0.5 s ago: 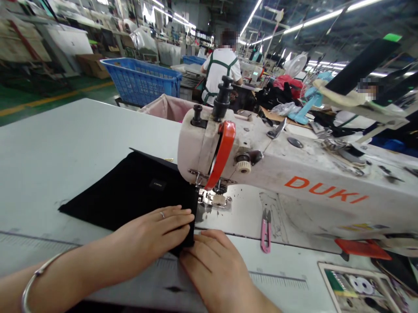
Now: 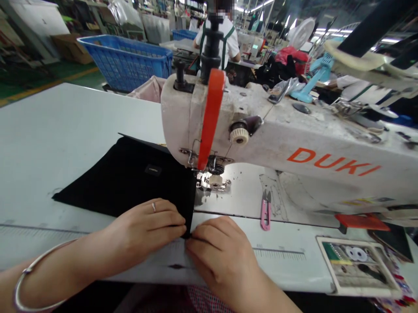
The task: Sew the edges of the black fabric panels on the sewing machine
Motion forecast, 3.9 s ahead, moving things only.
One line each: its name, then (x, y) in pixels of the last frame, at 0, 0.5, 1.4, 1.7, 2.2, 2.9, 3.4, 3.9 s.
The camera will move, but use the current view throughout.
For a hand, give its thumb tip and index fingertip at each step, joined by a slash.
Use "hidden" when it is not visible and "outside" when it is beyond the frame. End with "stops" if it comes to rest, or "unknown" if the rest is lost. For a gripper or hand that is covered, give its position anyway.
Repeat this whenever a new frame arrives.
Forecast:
black fabric panel with small label: (138, 183) (137, 180) (144, 146) (146, 141) (146, 141) (160, 252) (142, 236) (141, 235)
right hand: (192, 246)/(185, 249) (192, 242)/(182, 237) (198, 203)/(191, 194) (199, 199)/(190, 195) (208, 192)/(202, 194) (205, 199)/(195, 199) (198, 205)/(190, 202) (176, 312)/outside

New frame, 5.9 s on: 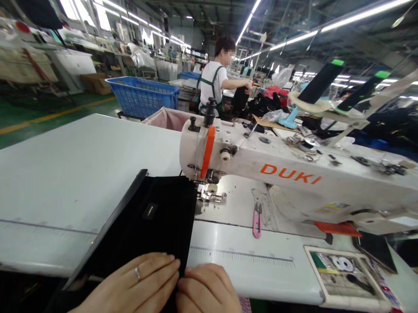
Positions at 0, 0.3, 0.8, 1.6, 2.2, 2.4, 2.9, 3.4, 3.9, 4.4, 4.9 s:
black fabric panel with small label: (155, 223) (162, 210) (168, 188) (172, 167) (173, 163) (171, 162) (132, 209) (137, 211) (138, 219) (145, 202) (155, 181)
left hand: (162, 292)/(179, 281) (166, 272)/(183, 272) (173, 234)/(191, 241) (187, 192)/(195, 199) (188, 184)/(196, 192) (187, 186)/(196, 188) (183, 211)/(195, 202) (182, 214)/(196, 203) (177, 267)/(189, 240) (183, 240)/(193, 225) (188, 213)/(196, 203)
right hand: (180, 287)/(171, 290) (182, 266)/(178, 270) (191, 240)/(186, 237) (201, 209)/(196, 199) (205, 205)/(199, 205) (211, 204)/(207, 202) (210, 203)/(202, 203) (204, 222)/(194, 226) (203, 225)/(190, 227) (202, 222)/(189, 220) (207, 213)/(196, 207)

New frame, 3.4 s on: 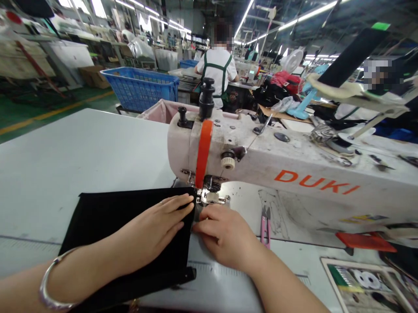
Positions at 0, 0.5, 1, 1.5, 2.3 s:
black fabric panel with small label: (127, 222) (127, 233) (136, 211) (149, 185) (153, 178)
left hand: (180, 222)/(195, 208) (173, 286)/(187, 254) (180, 255)/(192, 235) (187, 220)/(196, 208) (187, 211)/(190, 210)
right hand: (205, 231)/(193, 235) (203, 236)/(188, 238) (202, 232)/(188, 228) (208, 219)/(195, 212) (201, 220)/(198, 216)

